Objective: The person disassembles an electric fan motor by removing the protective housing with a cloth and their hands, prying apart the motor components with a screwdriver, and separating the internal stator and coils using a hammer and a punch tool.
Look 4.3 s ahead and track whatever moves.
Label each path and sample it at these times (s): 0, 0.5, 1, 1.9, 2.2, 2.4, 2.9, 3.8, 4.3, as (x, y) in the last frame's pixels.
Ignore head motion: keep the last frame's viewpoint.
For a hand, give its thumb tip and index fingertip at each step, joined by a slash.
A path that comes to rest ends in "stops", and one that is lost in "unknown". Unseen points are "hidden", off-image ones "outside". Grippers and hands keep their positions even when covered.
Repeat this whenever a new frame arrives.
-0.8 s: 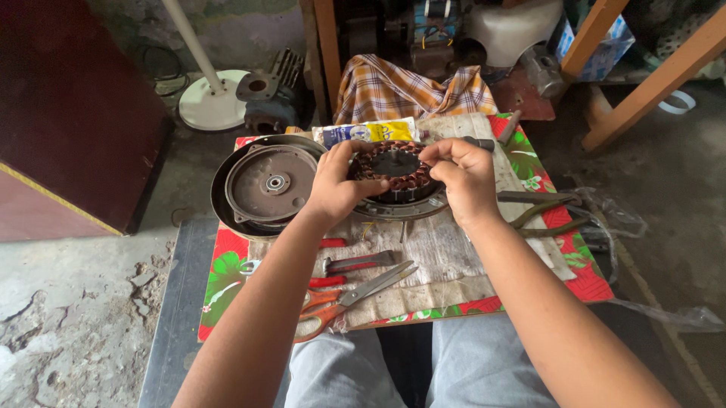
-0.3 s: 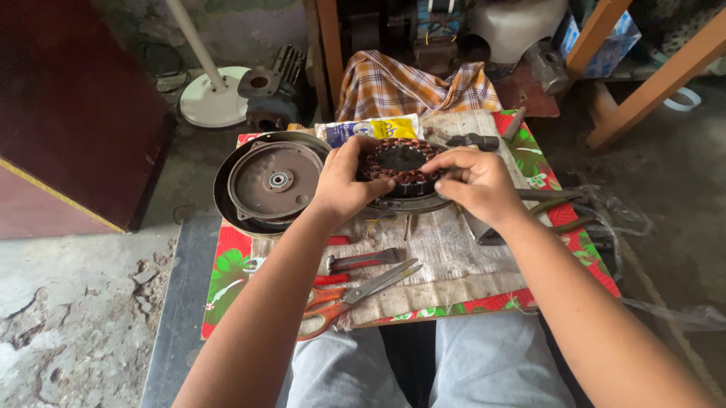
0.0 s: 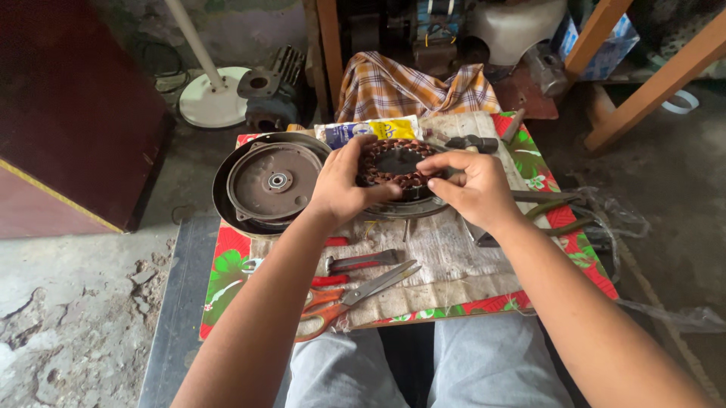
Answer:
left hand: (395, 195)/(370, 140) (402, 204)/(370, 133) (405, 206)/(374, 138) (404, 206)/(374, 138) (405, 206)/(375, 140) (405, 204)/(376, 139) (403, 205)/(375, 139) (406, 209)/(385, 140) (408, 208)/(378, 130)
right hand: (431, 184)/(422, 167) (425, 190)/(418, 176) (424, 190)/(420, 179) (428, 194)/(424, 185) (427, 197)/(423, 188) (423, 193)/(424, 186) (433, 184)/(429, 176) (432, 196)/(431, 188) (445, 189)/(440, 177)

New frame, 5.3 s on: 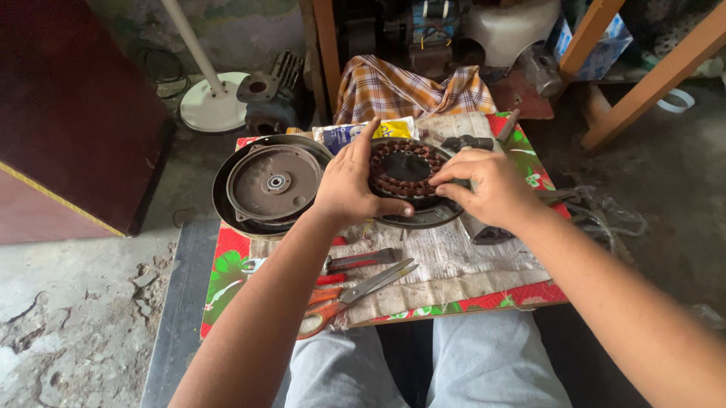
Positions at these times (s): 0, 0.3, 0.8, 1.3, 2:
right hand: (437, 191)/(434, 182) (424, 195)/(421, 184) (438, 175)/(428, 166) (423, 183)/(420, 175) (446, 165)/(440, 166)

